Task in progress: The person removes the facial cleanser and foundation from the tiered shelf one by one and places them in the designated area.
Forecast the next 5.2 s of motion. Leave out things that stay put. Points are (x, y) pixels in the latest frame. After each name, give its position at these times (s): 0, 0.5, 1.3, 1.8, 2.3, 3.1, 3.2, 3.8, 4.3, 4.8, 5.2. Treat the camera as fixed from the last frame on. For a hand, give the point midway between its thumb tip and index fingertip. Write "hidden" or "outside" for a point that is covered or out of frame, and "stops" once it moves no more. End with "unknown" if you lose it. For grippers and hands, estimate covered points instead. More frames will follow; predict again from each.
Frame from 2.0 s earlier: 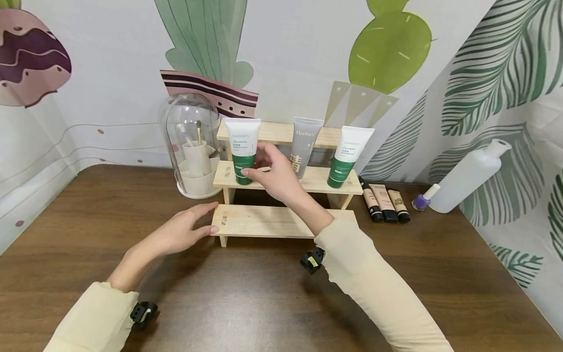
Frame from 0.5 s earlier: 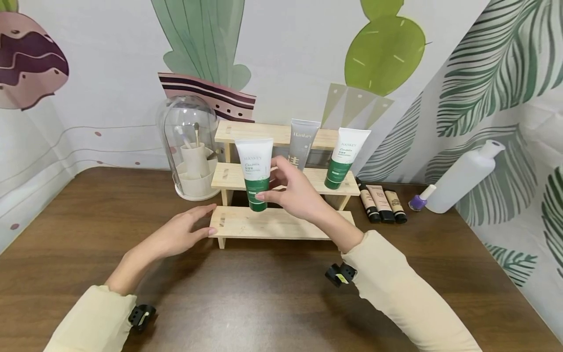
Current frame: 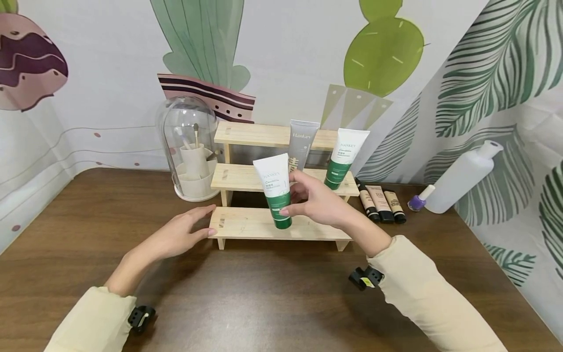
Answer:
white and green cleanser tube: (276, 190) (305, 205) (354, 220) (382, 234) (386, 244) (381, 248) stops
right hand: (281, 201) (312, 216) (359, 230) (387, 240) (392, 247) (387, 247) (388, 246) (391, 245) (394, 243) (391, 233) (382, 222)

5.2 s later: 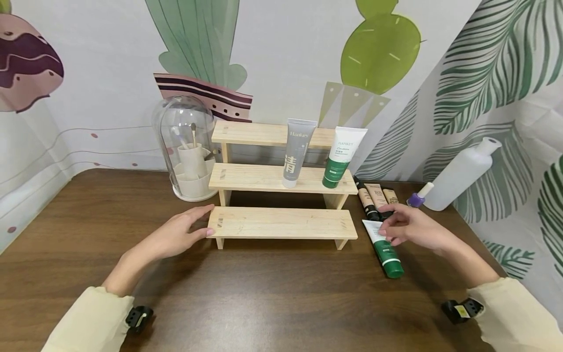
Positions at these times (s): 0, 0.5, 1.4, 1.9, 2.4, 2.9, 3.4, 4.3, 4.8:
gray cleanser tube: (296, 152) (296, 152) (296, 152) (296, 152) (297, 152) (297, 151) (297, 152) (304, 164) (315, 183)
right hand: (380, 220) (363, 215) (319, 192) (305, 175) (298, 168) (298, 164) (298, 164) (306, 177) (319, 193)

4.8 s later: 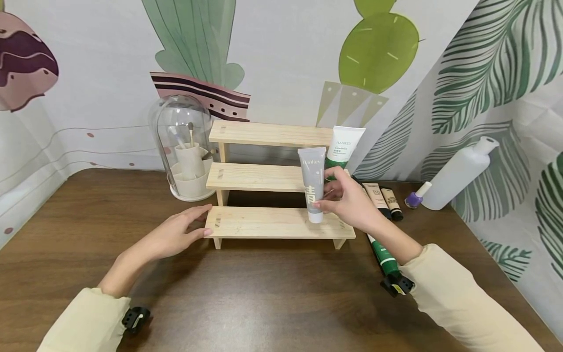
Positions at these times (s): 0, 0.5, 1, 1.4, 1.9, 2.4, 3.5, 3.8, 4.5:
gray cleanser tube: (313, 183) (335, 204) (363, 217) (392, 224) (411, 241) (405, 249) (402, 250) stops
right hand: (318, 192) (342, 213) (370, 223) (398, 229) (416, 244) (410, 251) (409, 248) (411, 247) (415, 230)

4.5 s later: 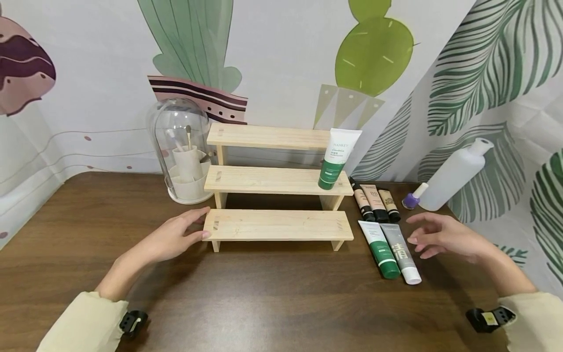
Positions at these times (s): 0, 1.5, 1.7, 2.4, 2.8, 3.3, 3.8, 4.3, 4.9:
white and green cleanser tube: (337, 157) (337, 157) (337, 157) (338, 158) (338, 158) (343, 160) (352, 166) (363, 182) (374, 205)
right hand: (412, 231) (353, 187) (349, 182) (335, 169) (334, 169) (337, 172) (347, 177) (363, 192) (379, 213)

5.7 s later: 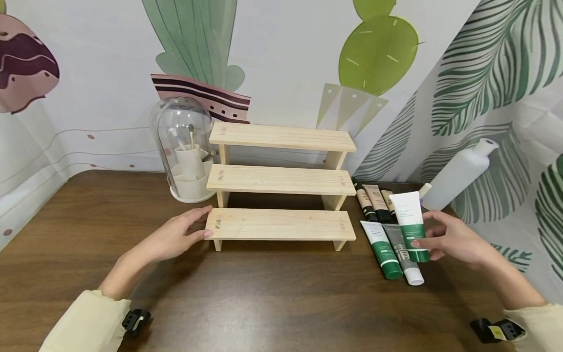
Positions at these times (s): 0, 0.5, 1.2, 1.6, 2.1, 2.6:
white and green cleanser tube: (411, 225) (424, 239) (424, 250) (423, 250) (423, 250) hidden
right hand: (416, 232) (432, 246) (432, 253) stops

